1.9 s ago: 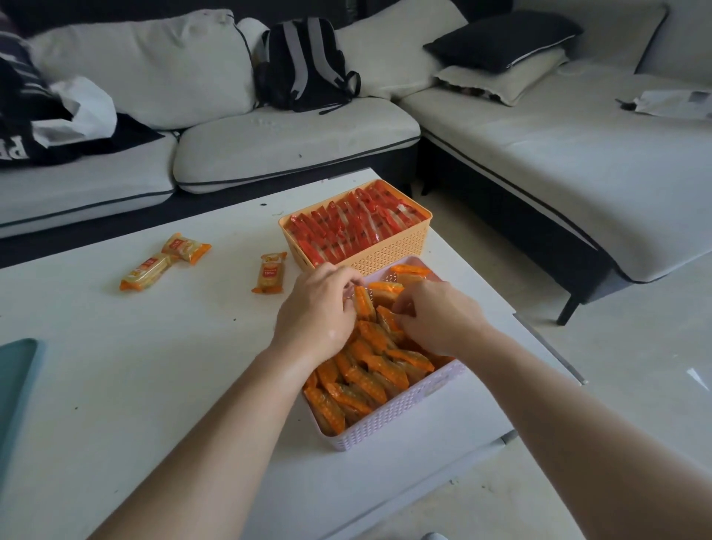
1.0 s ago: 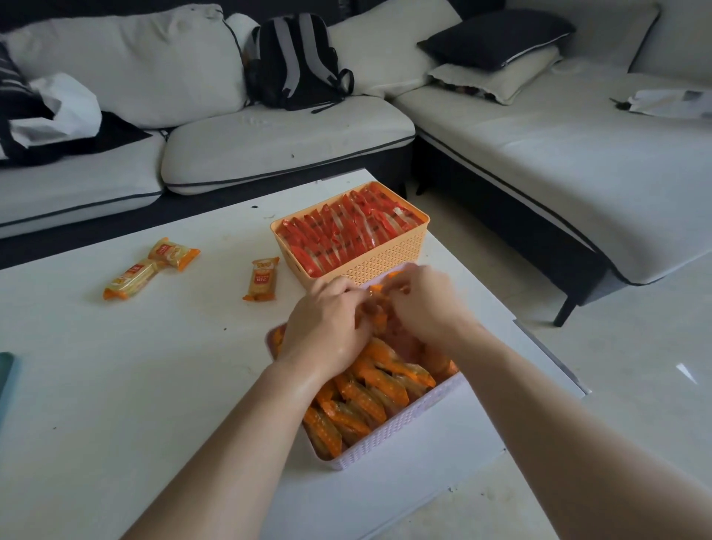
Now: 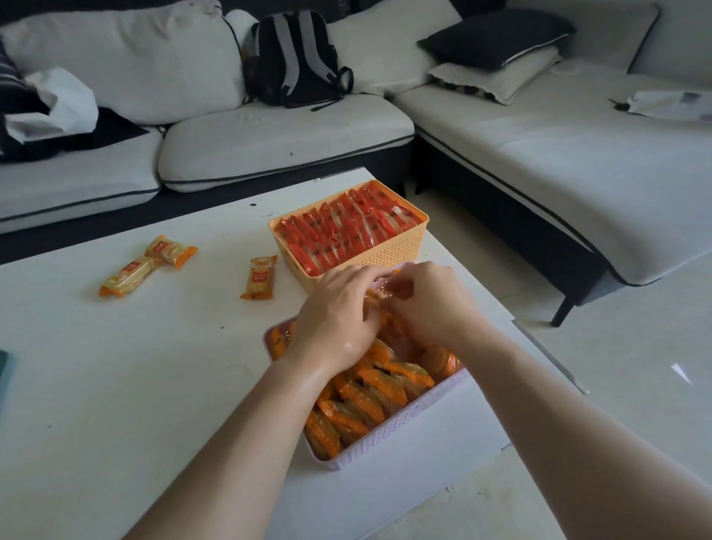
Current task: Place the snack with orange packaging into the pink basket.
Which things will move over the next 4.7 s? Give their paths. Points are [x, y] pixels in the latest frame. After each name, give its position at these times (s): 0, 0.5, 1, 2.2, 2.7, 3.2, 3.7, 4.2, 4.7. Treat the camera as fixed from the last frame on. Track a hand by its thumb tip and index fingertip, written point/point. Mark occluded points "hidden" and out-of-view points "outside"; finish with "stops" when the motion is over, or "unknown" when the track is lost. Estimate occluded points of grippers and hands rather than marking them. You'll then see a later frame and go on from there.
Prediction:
orange snack packet: [260, 277] [260, 277] [260, 277] [260, 277] [260, 277] [260, 277] [260, 277] [260, 277] [235, 274]
left hand: [374, 302]/[388, 268] [377, 302]/[389, 292] [404, 321]/[406, 312] [404, 324]/[403, 308] [398, 316]/[418, 316] [397, 307]/[420, 328] [370, 297]/[386, 274] [202, 295]/[218, 293] [137, 282]/[124, 261]
right hand: [393, 289]/[385, 282] [425, 310]/[407, 299] [436, 288]/[419, 301] [433, 303]/[433, 329] [406, 357]/[436, 360] [432, 345]/[424, 328] [423, 297]/[396, 290] [249, 310]/[231, 310] [239, 286]/[254, 261]

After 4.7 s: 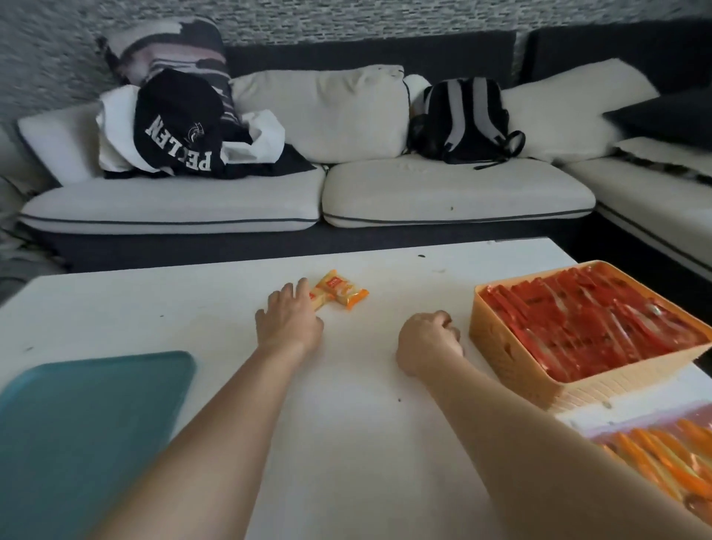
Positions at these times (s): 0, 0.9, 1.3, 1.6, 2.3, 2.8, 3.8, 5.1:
orange snack packet: [429, 341] [383, 322] outside outside outside outside outside outside
orange snack packet: [317, 297] [353, 275] outside outside outside outside outside outside
orange snack packet: [343, 289] [391, 270] outside outside outside outside outside outside
left hand: [313, 316]/[304, 291] [367, 281]/[382, 289] outside outside/[677, 455] outside/[674, 408] outside outside outside
right hand: [416, 350]/[431, 323] [375, 296]/[375, 295] outside outside outside outside outside outside

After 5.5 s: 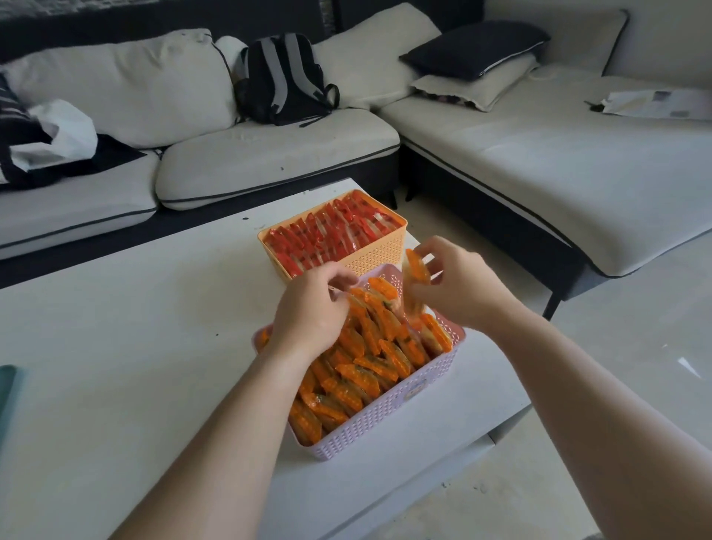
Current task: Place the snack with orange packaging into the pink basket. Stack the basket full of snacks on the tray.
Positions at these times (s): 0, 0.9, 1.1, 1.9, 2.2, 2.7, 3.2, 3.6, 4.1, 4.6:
orange basket of red snacks: [333, 236] [333, 236] [333, 236] [333, 236] [333, 236] [333, 236] [333, 236] [333, 236] [333, 236] [341, 249]
orange snack packet: [414, 282] [423, 320] hidden hidden hidden hidden hidden hidden hidden hidden
left hand: [348, 288]/[357, 276] [329, 308]/[317, 297] [274, 331]/[244, 344] [71, 370]/[83, 387] outside outside outside outside [165, 318]/[163, 306] [289, 263]/[277, 269]
right hand: [404, 280]/[409, 252] [415, 325]/[431, 291] [418, 298]/[420, 314] [251, 340]/[280, 356] [51, 372]/[95, 393] outside outside [43, 374]/[70, 379] [291, 275]/[290, 288] [380, 227]/[395, 213]

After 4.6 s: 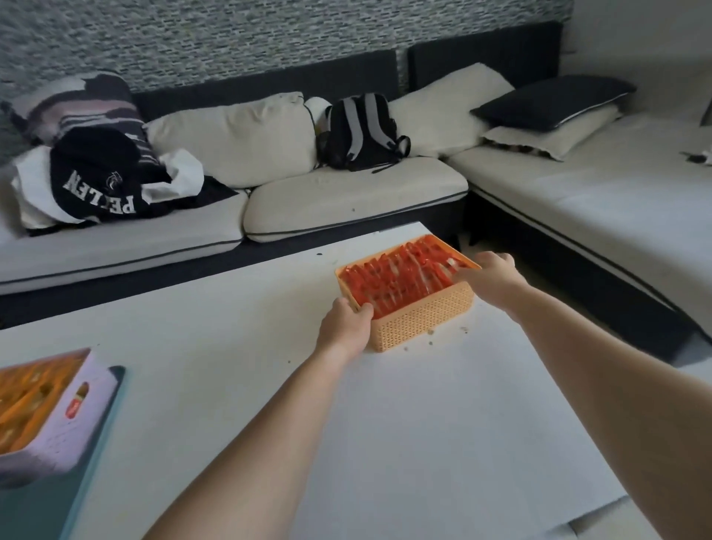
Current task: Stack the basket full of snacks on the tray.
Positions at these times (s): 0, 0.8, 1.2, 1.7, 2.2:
orange basket of red snacks: [408, 289] [377, 331] [233, 388] outside outside
left hand: [365, 301]/[351, 305] [278, 335]/[287, 351] outside outside outside
right hand: [457, 273]/[471, 260] [418, 312]/[420, 329] [248, 377]/[263, 413] outside outside

